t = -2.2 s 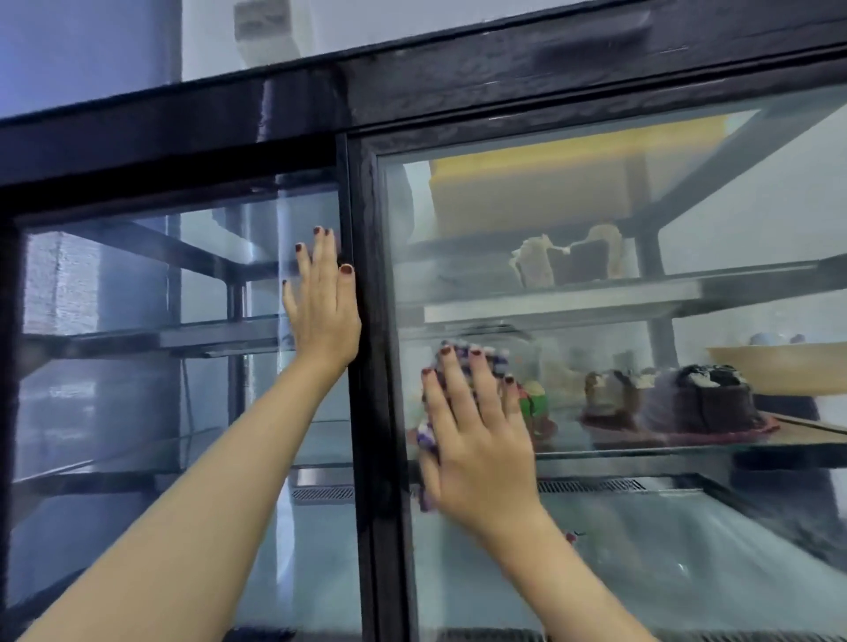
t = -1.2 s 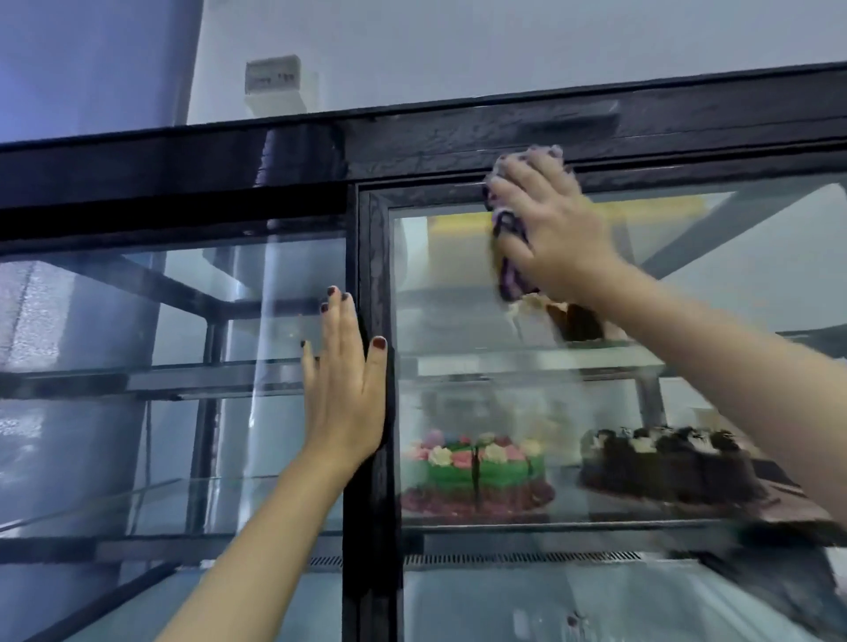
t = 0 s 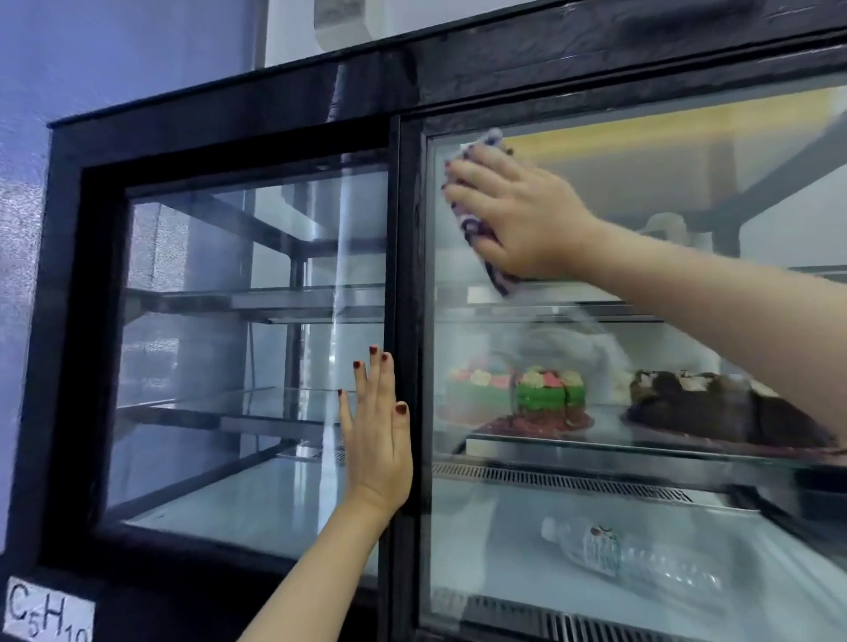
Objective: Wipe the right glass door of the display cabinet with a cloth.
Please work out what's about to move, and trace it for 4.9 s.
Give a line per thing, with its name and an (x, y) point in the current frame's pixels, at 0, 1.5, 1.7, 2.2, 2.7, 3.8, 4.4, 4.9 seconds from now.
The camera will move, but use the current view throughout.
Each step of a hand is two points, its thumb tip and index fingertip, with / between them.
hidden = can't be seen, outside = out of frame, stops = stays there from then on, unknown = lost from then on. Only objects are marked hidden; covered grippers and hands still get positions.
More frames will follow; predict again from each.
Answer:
purple and white checkered cloth: (482, 205) (628, 485) (679, 150) (708, 576) (842, 92) outside (764, 108) outside
left hand: (397, 399)/(385, 350) (454, 314)/(423, 265) (470, 321)/(444, 268) (548, 316)/(513, 262) (562, 279)/(527, 231) stops
right hand: (474, 227)/(459, 187) (667, 536)/(596, 485) (667, 173)/(648, 129) outside/(674, 570) (818, 85)/outside outside (741, 114)/(766, 52) outside/(795, 547)

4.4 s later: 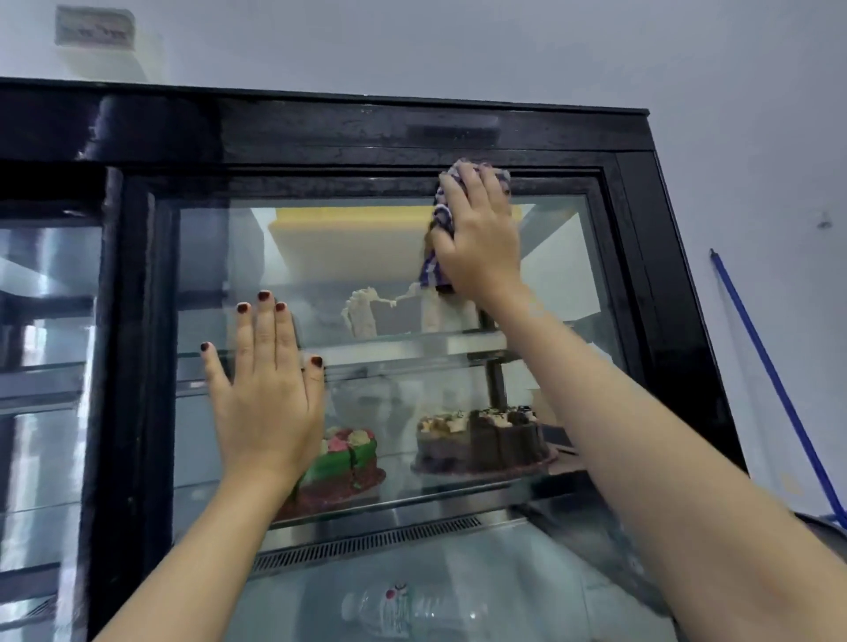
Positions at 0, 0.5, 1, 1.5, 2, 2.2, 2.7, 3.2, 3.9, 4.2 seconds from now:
purple and white checkered cloth: (457, 214) (548, 564) (555, 219) (673, 532) outside (421, 631) outside (642, 585) (688, 564) (678, 591)
left hand: (311, 357)/(273, 306) (311, 355)/(276, 307) (311, 357)/(270, 308) (312, 392)/(288, 328) (225, 425)/(211, 359) stops
right hand: (442, 217)/(453, 175) (563, 618)/(512, 564) (545, 230)/(536, 188) (659, 536)/(675, 485) outside outside/(407, 589) outside/(312, 627) (616, 589)/(651, 542) (669, 569)/(695, 521) (658, 594)/(684, 538)

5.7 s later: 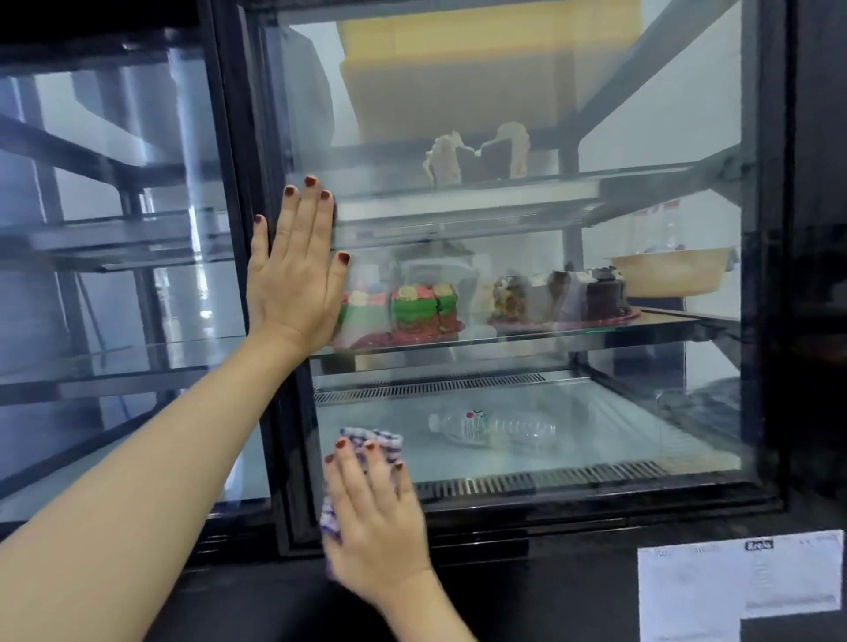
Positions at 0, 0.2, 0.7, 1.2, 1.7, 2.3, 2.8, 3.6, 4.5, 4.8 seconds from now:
purple and white checkered cloth: (357, 470) (539, 382) (554, 373) (481, 292) (299, 324) (713, 208) (693, 131) (344, 182) (517, 87) outside
left hand: (338, 248)/(317, 188) (328, 218)/(302, 155) (318, 182)/(295, 118) (292, 111)/(266, 46) (279, 106)/(262, 45) (277, 107)/(244, 42) (271, 96)/(243, 26) (243, 48)/outside (239, 61)/outside (236, 63)/outside
right hand: (331, 519)/(342, 448) (511, 404)/(528, 347) (523, 384)/(564, 340) (455, 315)/(467, 256) (282, 371)/(281, 310) (690, 208)/(731, 169) (668, 141)/(689, 92) (321, 218)/(322, 163) (500, 106)/(498, 47) outside

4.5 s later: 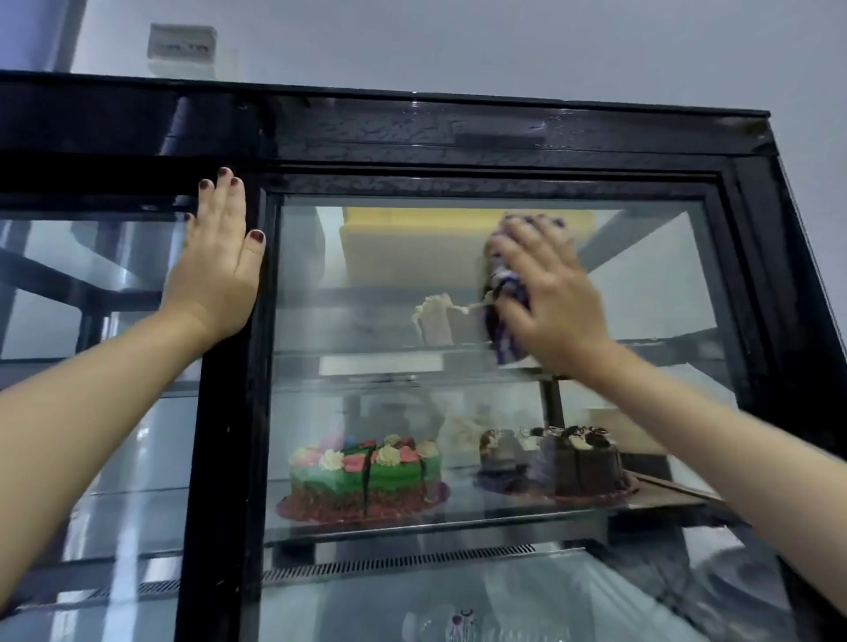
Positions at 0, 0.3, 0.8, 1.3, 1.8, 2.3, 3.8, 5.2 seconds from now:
purple and white checkered cloth: (516, 275) (691, 218) (301, 189) (294, 196) (262, 198) (307, 195) outside (336, 339)
left hand: (250, 230)/(231, 175) (246, 232)/(231, 177) (225, 310)/(199, 255) (205, 404)/(179, 348) (182, 457)/(149, 394) (178, 459)/(151, 392) (181, 511)/(159, 444) (236, 460)/(193, 403)
right hand: (502, 291)/(497, 241) (681, 209)/(706, 191) (267, 205)/(278, 152) (262, 213)/(273, 159) (230, 224)/(247, 169) (269, 218)/(292, 164) outside (319, 375)/(312, 317)

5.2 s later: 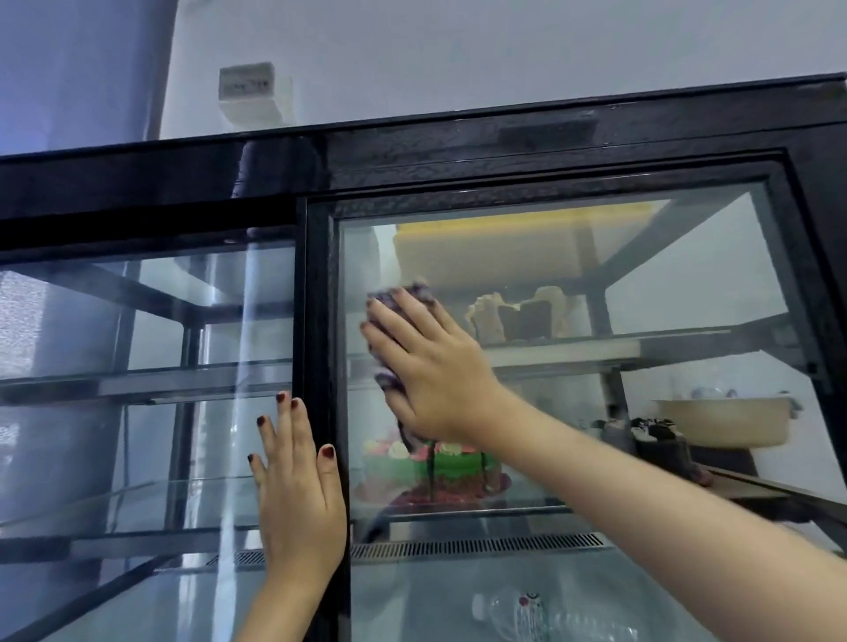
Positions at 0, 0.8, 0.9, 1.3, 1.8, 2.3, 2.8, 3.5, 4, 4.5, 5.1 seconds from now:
purple and white checkered cloth: (400, 342) (623, 414) (710, 324) (495, 400) (697, 277) (771, 599) (630, 606) outside outside outside outside
left hand: (325, 446)/(289, 400) (335, 461)/(295, 415) (337, 466)/(298, 418) (334, 468)/(306, 417) (364, 479)/(340, 424) (352, 477)/(325, 422) (352, 477)/(325, 421) (351, 473)/(325, 417) (348, 472)/(322, 417) stops
right hand: (388, 374)/(378, 323) (597, 445)/(595, 382) (684, 333)/(700, 288) (482, 440)/(470, 375) (672, 283)/(695, 242) (736, 634)/(704, 544) outside/(589, 579) outside/(799, 599) outside outside/(834, 635) outside

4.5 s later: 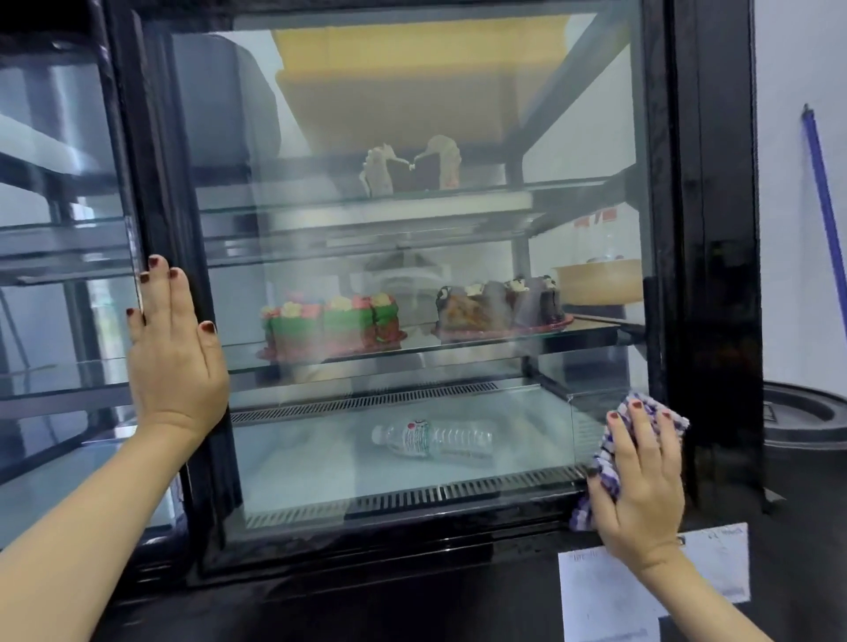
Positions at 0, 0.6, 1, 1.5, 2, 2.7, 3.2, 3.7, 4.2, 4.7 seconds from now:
purple and white checkered cloth: (626, 447) (662, 386) (330, 506) (599, 475) (339, 441) (432, 398) (284, 269) (258, 124) (229, 83) (262, 167)
left hand: (203, 316)/(172, 265) (200, 318)/(169, 267) (198, 320)/(173, 264) (203, 324)/(174, 269) (200, 322)/(174, 269) (197, 324)/(166, 269) (188, 329)/(150, 277) (180, 334)/(138, 279) (175, 358)/(144, 309) (171, 368)/(146, 321)
right hand: (593, 457)/(609, 410) (640, 391)/(665, 344) (300, 543)/(317, 475) (580, 476)/(615, 443) (332, 489)/(311, 434) (446, 433)/(411, 403) (306, 319)/(272, 272) (242, 158)/(228, 100) (215, 110)/(206, 60) (254, 189)/(236, 146)

